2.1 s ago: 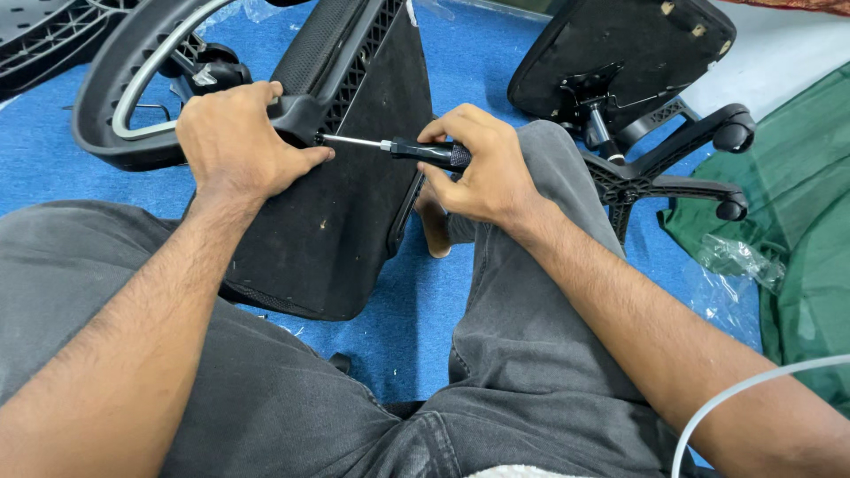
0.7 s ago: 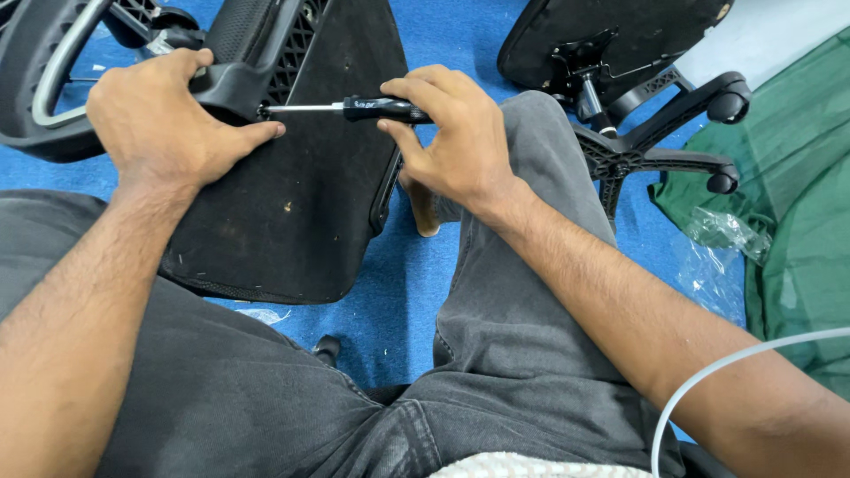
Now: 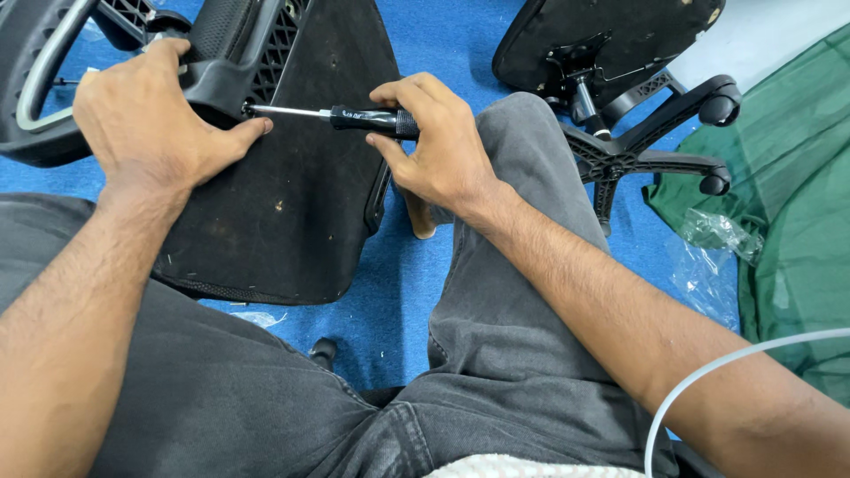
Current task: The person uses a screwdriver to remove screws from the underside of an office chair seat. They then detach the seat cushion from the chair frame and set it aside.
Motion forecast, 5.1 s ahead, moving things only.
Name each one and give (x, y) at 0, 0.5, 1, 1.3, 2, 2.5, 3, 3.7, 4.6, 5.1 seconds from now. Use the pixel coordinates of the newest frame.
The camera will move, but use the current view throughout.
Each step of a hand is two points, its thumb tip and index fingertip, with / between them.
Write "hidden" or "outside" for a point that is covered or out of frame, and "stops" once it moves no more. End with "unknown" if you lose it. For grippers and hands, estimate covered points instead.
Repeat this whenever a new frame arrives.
black-handled screwdriver: (340, 117) (341, 122) (336, 127) (342, 109) (343, 108) (352, 107) (345, 109) (348, 110) (348, 139) (350, 147)
left hand: (256, 128)/(179, 60) (262, 128)/(172, 58) (258, 123)/(175, 60) (265, 130)/(191, 71) (269, 129)/(201, 69) (267, 131)/(199, 70) (271, 127)/(200, 64) (273, 130)/(210, 66) stops
right hand: (370, 138)/(374, 97) (370, 143)/(372, 114) (363, 141)/(368, 106) (365, 125)/(366, 99) (373, 114)/(375, 90) (385, 128)/(386, 99) (383, 132)/(391, 96) (369, 128)/(377, 98) (371, 130)/(380, 145) (367, 139)/(372, 163)

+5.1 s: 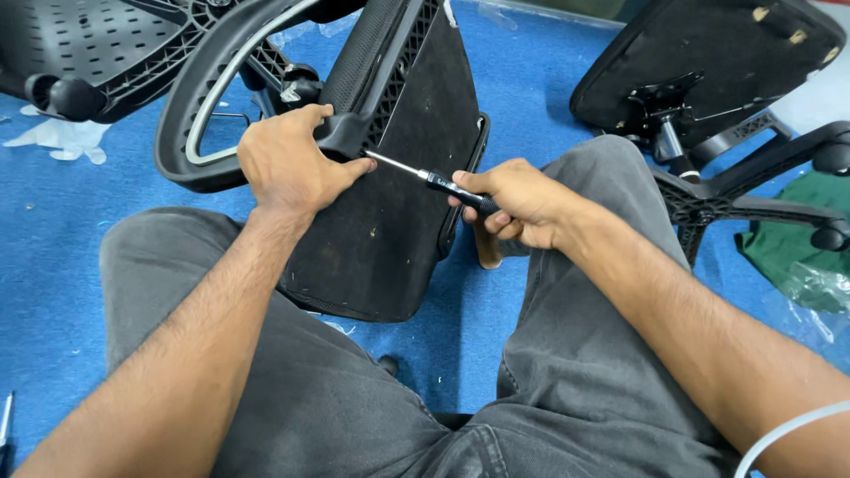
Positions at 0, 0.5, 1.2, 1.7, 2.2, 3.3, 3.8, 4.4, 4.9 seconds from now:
black-handled screwdriver: (438, 182) (441, 166) (440, 163) (442, 154) (436, 170) (439, 163) (439, 162) (446, 139) (451, 160)
left hand: (369, 165)/(326, 113) (361, 157)/(320, 109) (353, 143)/(316, 109) (352, 145)/(314, 110) (344, 137)/(320, 109) (341, 127)/(309, 115) (352, 137)/(306, 122) (358, 128)/(318, 116) (363, 133)/(327, 120)
right hand: (455, 176)/(456, 198) (461, 178)/(467, 163) (461, 182)/(465, 160) (460, 173)/(464, 142) (451, 174)/(456, 187) (452, 181)/(460, 160) (450, 175)/(458, 162) (464, 158)/(465, 132) (466, 169)/(472, 157)

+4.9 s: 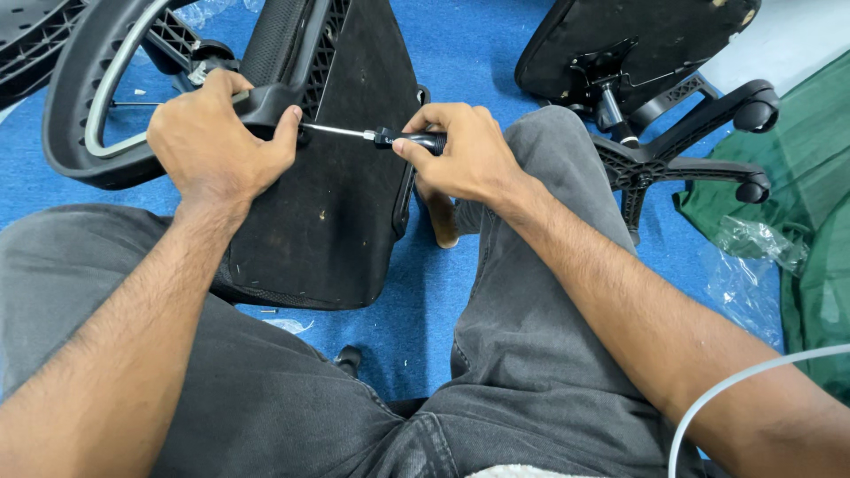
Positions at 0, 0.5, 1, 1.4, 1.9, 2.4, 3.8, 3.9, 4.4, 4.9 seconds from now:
black-handled screwdriver: (384, 137) (384, 125) (383, 142) (385, 155) (379, 135) (374, 121) (380, 123) (376, 122) (375, 136) (373, 127)
left hand: (286, 112)/(240, 99) (279, 98)/(241, 95) (277, 102)/(241, 93) (279, 107)/(249, 98) (276, 102)/(242, 91) (273, 99)/(238, 86) (311, 141)/(235, 86) (307, 142)/(238, 82) (302, 137)/(237, 82) (277, 115)/(235, 79)
right hand: (400, 146)/(407, 132) (402, 144)/(400, 113) (394, 151)/(404, 156) (395, 151)/(400, 168) (395, 143)/(396, 127) (390, 140)/(392, 116) (399, 144)/(398, 109) (394, 142)/(392, 110) (388, 152)/(402, 129) (388, 145)/(391, 117)

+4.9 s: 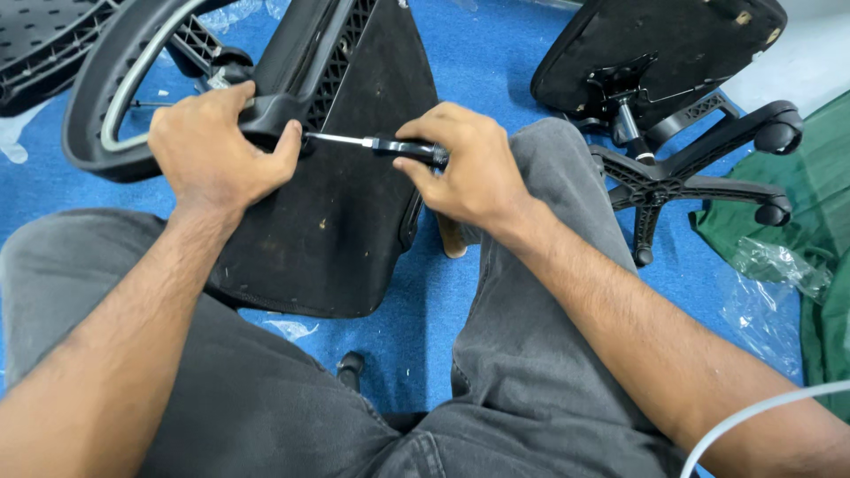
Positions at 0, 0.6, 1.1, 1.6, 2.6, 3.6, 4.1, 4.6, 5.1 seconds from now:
black-handled screwdriver: (384, 145) (397, 140) (398, 158) (389, 158) (394, 149) (390, 156) (393, 132) (391, 153) (405, 125)
left hand: (290, 129)/(250, 94) (309, 130)/(257, 109) (308, 130)/(265, 106) (303, 121)/(262, 114) (304, 121)/(257, 104) (307, 123)/(251, 107) (308, 124)/(256, 109) (301, 124)/(249, 114) (319, 123)/(265, 103)
right hand: (398, 163)/(402, 135) (413, 156)/(416, 131) (407, 167)/(417, 169) (396, 162)/(405, 178) (411, 164)/(415, 144) (399, 169)/(408, 158) (412, 148)/(414, 115) (404, 156)/(413, 154) (423, 138)/(419, 106)

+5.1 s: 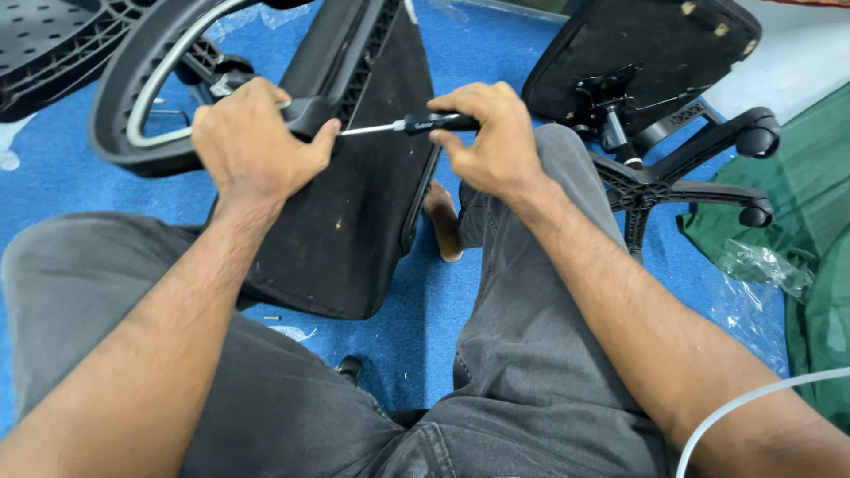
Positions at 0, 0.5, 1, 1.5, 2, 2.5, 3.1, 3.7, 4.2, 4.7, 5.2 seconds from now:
black-handled screwdriver: (414, 125) (397, 151) (403, 157) (395, 154) (395, 152) (385, 147) (385, 142) (370, 151) (460, 212) (512, 184) (492, 192)
black chair seat with armrests: (343, 157) (336, 155) (341, 157) (338, 157) (342, 145) (336, 148) (335, 149) (325, 141) (328, 139) (407, 124) (464, 147)
left hand: (329, 123)/(276, 105) (310, 117)/(258, 95) (322, 123)/(274, 106) (316, 127)/(269, 110) (314, 122)/(267, 105) (295, 110)/(257, 109) (287, 101)/(253, 104) (277, 98)/(241, 108) (300, 135)/(218, 75) (420, 85)/(375, 32) (510, 138)/(476, 96)
right hand: (432, 137)/(428, 106) (417, 160)/(417, 159) (419, 173)/(421, 163) (409, 155)/(413, 157) (403, 158)/(411, 144) (393, 153)/(401, 144) (398, 163)/(400, 141) (388, 177)/(395, 174) (472, 219)/(490, 227) (514, 188)/(518, 206) (492, 164)/(489, 181)

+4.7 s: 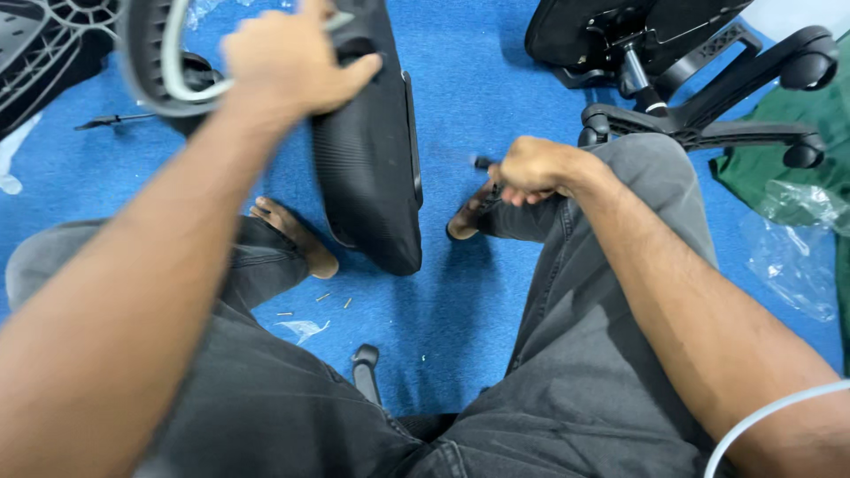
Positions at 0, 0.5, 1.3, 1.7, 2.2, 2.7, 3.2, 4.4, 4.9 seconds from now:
black-handled screwdriver: (489, 166) (470, 176) (510, 121) (520, 102) (532, 76) (545, 48) hidden hidden hidden
black chair seat with armrests: (364, 113) (433, 131) (454, 160) (456, 178) (457, 181) (447, 168) (417, 142) (450, 146) (440, 149)
left hand: (371, 69)/(315, 14) (480, 117)/(438, 73) (452, 253)/(388, 201) (478, 219)/(427, 182) (395, 117)/(402, 129) (360, 99)/(370, 117) (316, 70)/(332, 84) (390, 234)/(385, 267) (391, 240)/(433, 286)
right hand: (490, 171)/(498, 189) (468, 146)/(466, 165) (468, 109)/(489, 150) (464, 141)/(482, 153) (479, 133)/(499, 143) (465, 100)/(559, 84) (458, 79)/(462, 122) (512, 156)/(515, 157) (502, 148)/(498, 159)

